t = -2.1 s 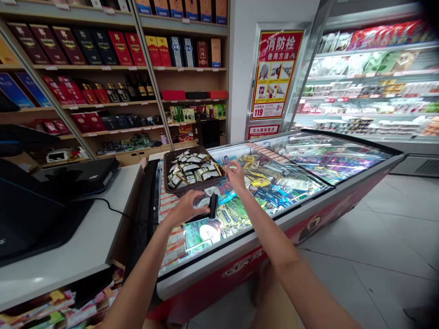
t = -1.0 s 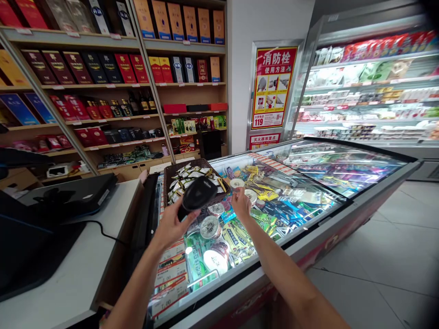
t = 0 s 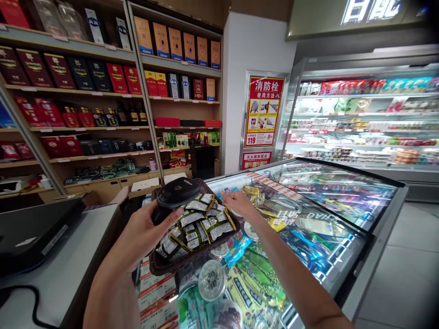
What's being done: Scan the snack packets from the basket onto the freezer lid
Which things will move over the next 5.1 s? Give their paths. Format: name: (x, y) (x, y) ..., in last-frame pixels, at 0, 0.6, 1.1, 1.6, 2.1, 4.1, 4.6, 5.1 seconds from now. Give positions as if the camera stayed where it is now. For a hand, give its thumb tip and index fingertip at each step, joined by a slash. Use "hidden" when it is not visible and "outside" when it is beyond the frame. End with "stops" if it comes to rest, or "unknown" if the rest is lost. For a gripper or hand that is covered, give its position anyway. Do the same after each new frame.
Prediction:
black handheld barcode scanner: (176, 195) (185, 194) (198, 194) (196, 194) (183, 194) (188, 193) (182, 196) (188, 195)
black and gold snack packet: hidden (227, 189) (237, 190) (245, 191) (245, 189) (255, 198) (255, 198) hidden
black and gold snack packet: hidden hidden hidden hidden hidden hidden (207, 198) (222, 185)
left hand: (184, 212)/(173, 219) (194, 206)/(184, 215) (204, 204)/(195, 218) (202, 206)/(192, 217) (191, 206)/(181, 213) (195, 206)/(185, 214) (190, 207)/(181, 213) (194, 205)/(185, 214)
right hand: (220, 191)/(224, 206) (233, 181)/(236, 186) (243, 180)/(245, 184) (250, 183)/(251, 186) (241, 191)/(247, 200) unknown

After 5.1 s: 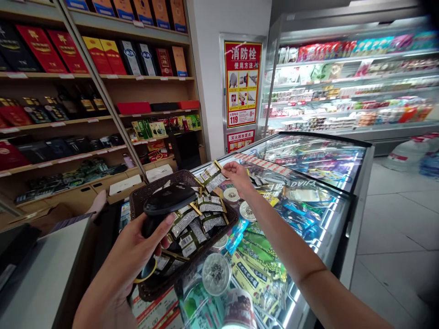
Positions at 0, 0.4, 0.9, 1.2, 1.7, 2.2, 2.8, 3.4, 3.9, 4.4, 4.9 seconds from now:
black handheld barcode scanner: (168, 202) (172, 201) (165, 196) (157, 197) (163, 200) (165, 200) (172, 201) stops
black and gold snack packet: (211, 176) (215, 180) (225, 169) (254, 179) hidden hidden hidden hidden hidden hidden hidden
black and gold snack packet: hidden hidden hidden hidden (210, 201) (215, 188) (216, 184) (218, 183) (217, 185) (216, 186) (212, 195)
left hand: (179, 214)/(170, 225) (184, 217)/(174, 226) (178, 213)/(166, 223) (172, 213)/(160, 222) (175, 215)/(166, 223) (174, 217)/(166, 227) (183, 218)/(171, 232) (185, 216)/(174, 230) stops
right hand: (220, 170)/(224, 170) (224, 169)/(226, 167) (235, 166)/(234, 164) (253, 163)/(251, 164) (216, 210)/(216, 197) (214, 179)/(219, 178) (217, 174)/(221, 176) (218, 173)/(222, 174) (218, 174)/(221, 175) (217, 177)/(219, 177) (210, 189)/(214, 188)

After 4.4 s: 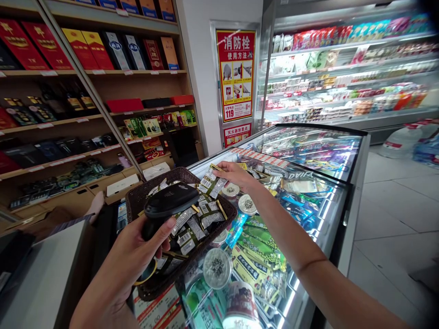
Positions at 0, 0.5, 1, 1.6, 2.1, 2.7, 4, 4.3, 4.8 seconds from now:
black handheld barcode scanner: (169, 201) (168, 201) (167, 202) (176, 202) (154, 202) (145, 203) (168, 204) stops
black and gold snack packet: (212, 183) (209, 192) (219, 174) (220, 181) hidden hidden hidden hidden hidden
black and gold snack packet: hidden hidden hidden hidden hidden (163, 261) (215, 179) stops
left hand: (179, 217)/(169, 231) (178, 217)/(169, 229) (176, 217)/(168, 229) (186, 219)/(176, 232) (167, 218)/(158, 230) (160, 217)/(149, 231) (176, 217)/(168, 232) stops
right hand: (213, 173)/(215, 173) (207, 185)/(211, 184) (225, 167)/(227, 167) (222, 171)/(224, 171) unknown

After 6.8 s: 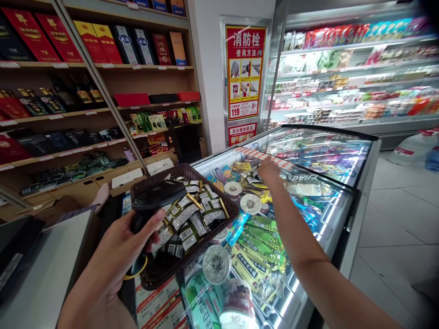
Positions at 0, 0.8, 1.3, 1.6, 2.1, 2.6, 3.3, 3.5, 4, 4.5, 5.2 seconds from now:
black handheld barcode scanner: (156, 196) (156, 198) (170, 194) (173, 193) (172, 193) (150, 195) (162, 198) (170, 198) (169, 197) (153, 194) (160, 195)
black and gold snack packet: hidden (185, 211) (218, 177) (221, 175) (230, 169) hidden hidden hidden hidden hidden hidden
black and gold snack packet: hidden hidden hidden hidden hidden hidden (205, 185) (217, 178) (215, 180) (258, 179) hidden
left hand: (167, 213)/(157, 225) (168, 211)/(158, 222) (179, 210)/(171, 221) (184, 208)/(175, 221) (180, 209)/(171, 220) (162, 206)/(154, 219) (174, 212)/(164, 224) (180, 213)/(169, 227) (178, 212)/(168, 225) (165, 208)/(157, 219) (173, 209)/(163, 221)
right hand: (260, 165)/(259, 160) (191, 198)/(199, 204) (224, 165)/(228, 168) (227, 162)/(231, 166) (240, 162)/(240, 162) (226, 172)/(229, 174) (214, 173)/(214, 178) (223, 165)/(225, 168) (220, 165)/(223, 169) (261, 161)/(263, 157) (222, 220)/(217, 204)

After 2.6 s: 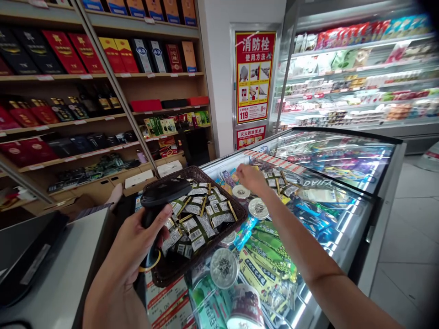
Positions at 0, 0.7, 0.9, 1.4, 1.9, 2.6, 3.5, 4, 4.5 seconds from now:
black handheld barcode scanner: (165, 195) (175, 198) (182, 198) (182, 197) (167, 194) (174, 195) (183, 197) (169, 194) (170, 195)
black and gold snack packet: hidden (215, 187) (226, 180) (225, 182) (268, 182) hidden hidden hidden hidden
black and gold snack packet: hidden hidden hidden hidden hidden (218, 213) (220, 183) hidden hidden
left hand: (175, 205)/(167, 218) (186, 211)/(176, 223) (192, 212)/(181, 225) (190, 212)/(179, 223) (178, 208)/(170, 218) (186, 208)/(175, 220) (193, 212)/(184, 223) (179, 206)/(171, 218) (184, 206)/(173, 221)
right hand: (236, 175)/(238, 177) (223, 176)/(223, 180) (233, 167)/(234, 171) (230, 167)/(232, 172) (271, 164)/(273, 160) (231, 222)/(226, 206) (225, 177)/(225, 176) (251, 168)/(252, 162) (197, 236)/(191, 210)

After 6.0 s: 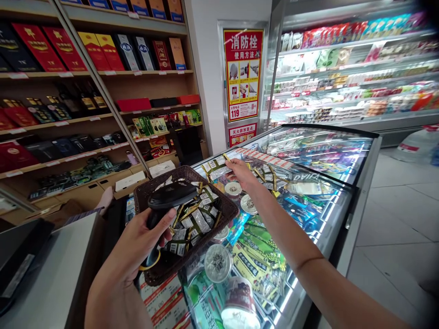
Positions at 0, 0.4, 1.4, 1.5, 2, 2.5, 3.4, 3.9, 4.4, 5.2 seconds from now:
black handheld barcode scanner: (171, 196) (160, 195) (161, 195) (162, 196) (169, 198) (169, 198) (152, 195) (158, 196) (161, 197) (152, 196)
black and gold snack packet: (216, 168) (250, 177) hidden hidden hidden hidden hidden hidden hidden hidden
black and gold snack packet: hidden hidden hidden hidden hidden hidden (190, 215) (201, 179) (204, 176) hidden
left hand: (182, 208)/(171, 222) (170, 206)/(162, 219) (171, 207)/(163, 219) (172, 208)/(164, 220) (177, 210)/(168, 224) (177, 212)/(169, 225) (163, 206)/(157, 218) (169, 208)/(161, 220) (171, 208)/(164, 220) (162, 207)/(157, 219)
right hand: (224, 162)/(227, 166) (247, 162)/(249, 159) (220, 175)/(214, 178) (224, 172)/(219, 174) (220, 172)/(218, 174) (221, 171)/(218, 173) (194, 228)/(197, 213) (207, 172)/(217, 175) (211, 166)/(220, 172) (204, 224)/(203, 203)

